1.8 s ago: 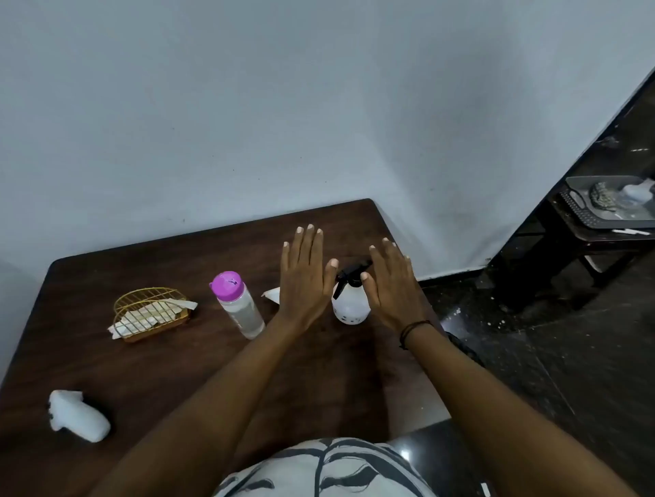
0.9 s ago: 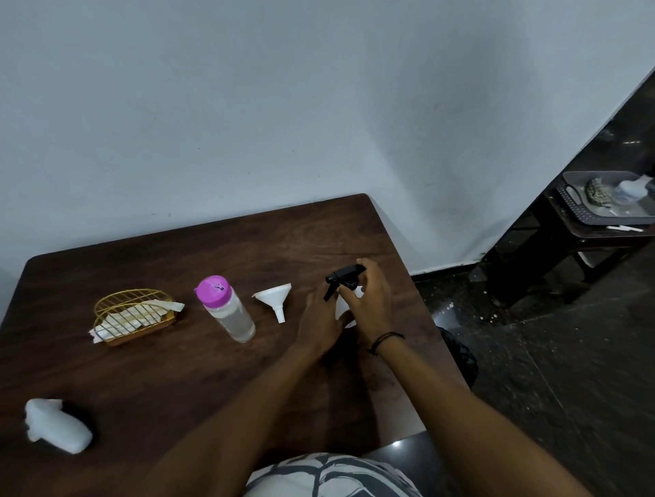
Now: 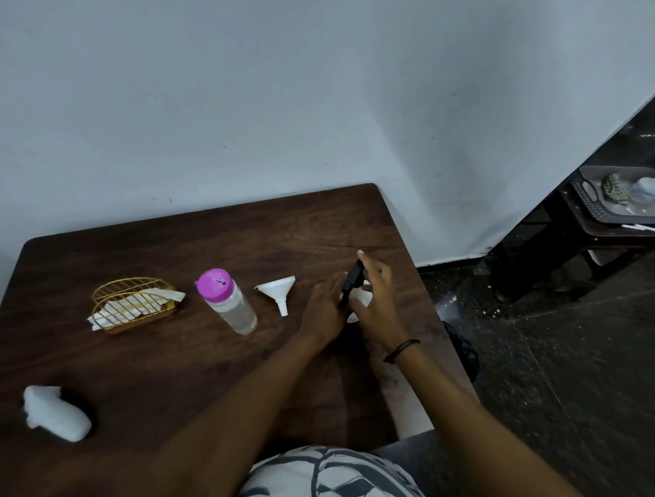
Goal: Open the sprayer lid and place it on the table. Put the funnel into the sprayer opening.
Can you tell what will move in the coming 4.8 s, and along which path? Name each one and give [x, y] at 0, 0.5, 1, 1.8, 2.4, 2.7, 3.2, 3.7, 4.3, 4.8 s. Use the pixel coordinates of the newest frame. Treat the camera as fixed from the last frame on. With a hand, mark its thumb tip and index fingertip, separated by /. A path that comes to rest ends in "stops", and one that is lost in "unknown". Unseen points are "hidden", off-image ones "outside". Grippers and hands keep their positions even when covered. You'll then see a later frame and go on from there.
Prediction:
black spray nozzle with tube: [354, 278] [358, 278] [352, 281] [428, 201] [412, 185] [374, 242] [365, 260] stops
left hand: [353, 301]/[353, 279] [355, 300]/[347, 276] [349, 296]/[352, 281] [360, 301]/[346, 277] [356, 302]/[345, 277] [355, 302]/[347, 277] [355, 302]/[347, 277] [357, 301]/[345, 272] [286, 292]/[257, 270] [287, 295]/[255, 274]
right hand: [354, 292]/[360, 254] [360, 288]/[352, 265] [340, 292]/[351, 270] [402, 206]/[425, 183] [400, 196]/[416, 178] [380, 254]/[382, 242] [370, 270]/[379, 256] [381, 263]/[382, 250] [289, 278]/[288, 265] [292, 279]/[288, 277]

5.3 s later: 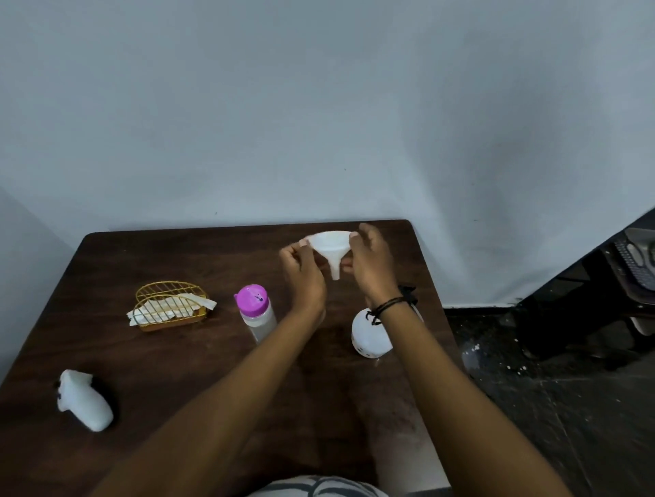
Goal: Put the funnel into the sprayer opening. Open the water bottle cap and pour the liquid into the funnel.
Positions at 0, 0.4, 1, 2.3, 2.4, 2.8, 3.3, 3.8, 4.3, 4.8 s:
white plastic funnel: [332, 247] [384, 262] [391, 288] [395, 298] stops
clear water bottle: [262, 324] [262, 324] [262, 324] [262, 324] [262, 324] [262, 336] [263, 338] [262, 333] stops
left hand: [303, 241]/[308, 245] [358, 253]/[362, 262] [368, 280]/[371, 287] [286, 265]/[289, 264] [268, 274]/[270, 272] [259, 310]/[246, 285] [265, 308]/[247, 286] [269, 314]/[233, 280] [267, 312]/[231, 278] [264, 309]/[228, 280]
right hand: [355, 234]/[356, 226] [414, 261]/[403, 251] [421, 298]/[408, 281] [302, 281]/[297, 274] [284, 284]/[278, 281] [238, 303]/[248, 290] [245, 315]/[241, 294] [244, 319]/[244, 278] [243, 314]/[253, 269] [240, 313]/[263, 268]

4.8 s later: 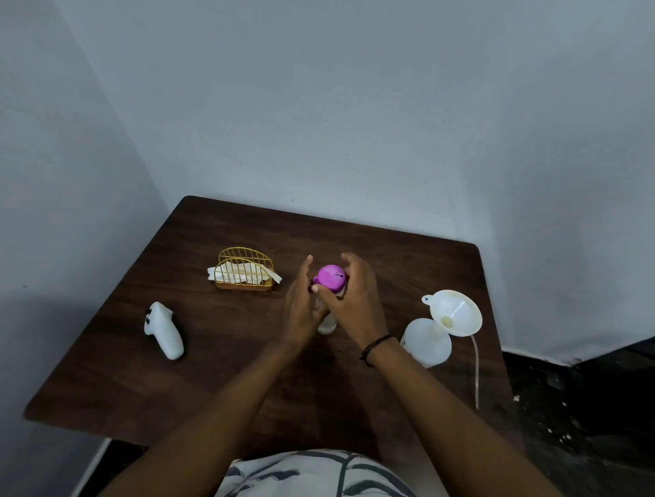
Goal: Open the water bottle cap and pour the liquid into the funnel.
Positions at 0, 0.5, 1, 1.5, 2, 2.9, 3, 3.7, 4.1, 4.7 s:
white plastic funnel: [454, 313] [454, 313] [454, 313] [454, 313] [454, 313] [454, 313] [454, 313] [454, 313] [442, 308] [446, 308]
clear water bottle: [326, 315] [325, 317] [325, 319] [324, 321] [328, 301] [332, 295] [337, 290] [454, 334] [499, 350] [494, 357]
pink bottle cap: [331, 278] [331, 277] [330, 277] [330, 278] [360, 269] [352, 325] stops
left hand: [335, 290]/[307, 257] [334, 290]/[307, 257] [335, 292]/[308, 257] [330, 293]/[308, 258] [345, 296]/[315, 262] [344, 299]/[325, 277] [349, 293]/[328, 275] [441, 310]/[440, 297] [426, 286]/[418, 288] [425, 297]/[424, 310]
right hand: [315, 287]/[342, 253] [316, 288]/[340, 255] [310, 288]/[347, 244] [305, 289]/[338, 249] [350, 277]/[360, 249] [333, 330]/[351, 298] [329, 322]/[346, 290] [424, 333]/[462, 309] [471, 363]/[505, 329] [480, 364]/[492, 346]

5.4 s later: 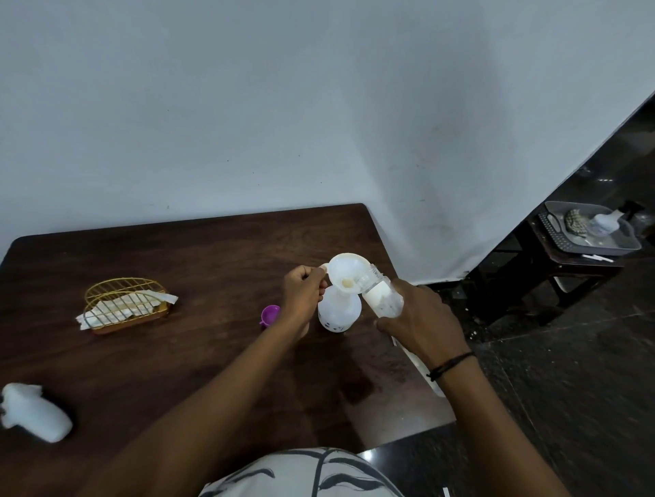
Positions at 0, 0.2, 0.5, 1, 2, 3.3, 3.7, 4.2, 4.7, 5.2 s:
clear water bottle: [388, 304] [389, 305] [388, 305] [388, 304] [388, 303] [387, 304] [387, 303] [388, 302] [389, 297] [387, 290]
right hand: [375, 318]/[386, 286] [374, 320]/[386, 285] [375, 320]/[388, 288] [373, 322]/[386, 289] [374, 323]/[386, 287] [375, 324]/[391, 291] [376, 324]/[389, 287] [379, 323]/[392, 291] [383, 319]/[393, 288] [384, 303]/[394, 274]

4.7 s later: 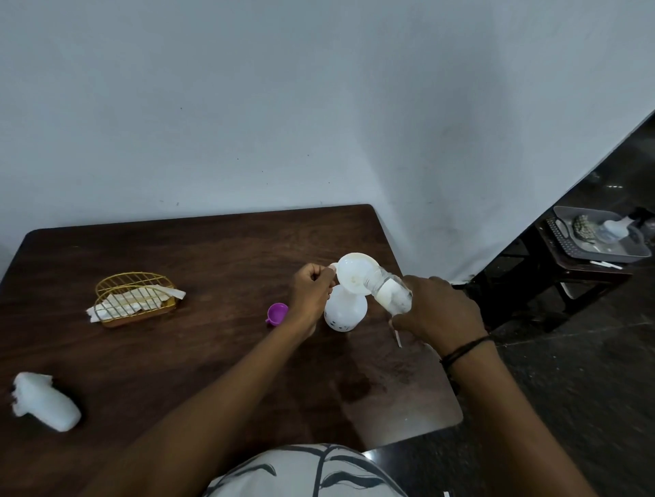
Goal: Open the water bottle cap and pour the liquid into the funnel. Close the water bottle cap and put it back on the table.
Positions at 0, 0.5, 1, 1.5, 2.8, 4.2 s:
clear water bottle: [397, 297] [395, 290] [455, 280] [454, 275] [346, 316] [309, 310]
pink bottle cap: [276, 314] [276, 314] [276, 314] [276, 314] [294, 240] [310, 248]
left hand: [331, 265]/[331, 279] [330, 265]/[331, 278] [331, 266]/[331, 280] [330, 265]/[330, 281] [302, 243]/[295, 231] [281, 236]/[293, 237]
right hand: [390, 318]/[401, 288] [392, 303]/[402, 275] [401, 272]/[395, 263] [398, 271]/[394, 260] [325, 320]/[346, 292] [294, 300]/[311, 275]

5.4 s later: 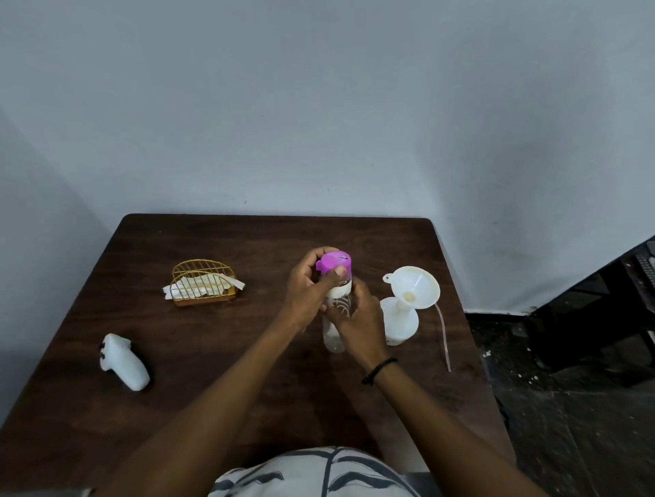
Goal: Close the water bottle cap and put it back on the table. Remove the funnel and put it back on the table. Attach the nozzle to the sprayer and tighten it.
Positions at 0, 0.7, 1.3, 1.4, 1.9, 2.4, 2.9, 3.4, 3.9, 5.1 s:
black spray nozzle with tube: [443, 330] [443, 330] [443, 330] [443, 330] [443, 330] [443, 330] [443, 330] [443, 330] [443, 330] [435, 274]
white plastic funnel: [414, 287] [414, 287] [414, 287] [414, 287] [413, 286] [408, 257] [363, 273] [347, 288] [347, 292] [341, 286]
clear water bottle: [337, 307] [297, 300] [302, 304] stops
pink bottle cap: [335, 263] [293, 270] stops
left hand: [343, 267]/[337, 252] [304, 279]/[290, 260] [309, 261]/[306, 251] [336, 259]/[338, 258] [380, 283]/[379, 266] [377, 260]/[378, 242] [346, 267]/[337, 261] [332, 283]/[317, 276] [334, 287]/[312, 277] [376, 304]/[381, 295]
right hand: [320, 303]/[335, 283] [289, 300]/[291, 277] [377, 295]/[384, 278] [415, 292]/[423, 278] [415, 311]/[428, 291] [415, 278]/[425, 262] [372, 262]/[376, 268] [353, 287]/[357, 290] [361, 280]/[364, 283] [424, 289]/[430, 288]

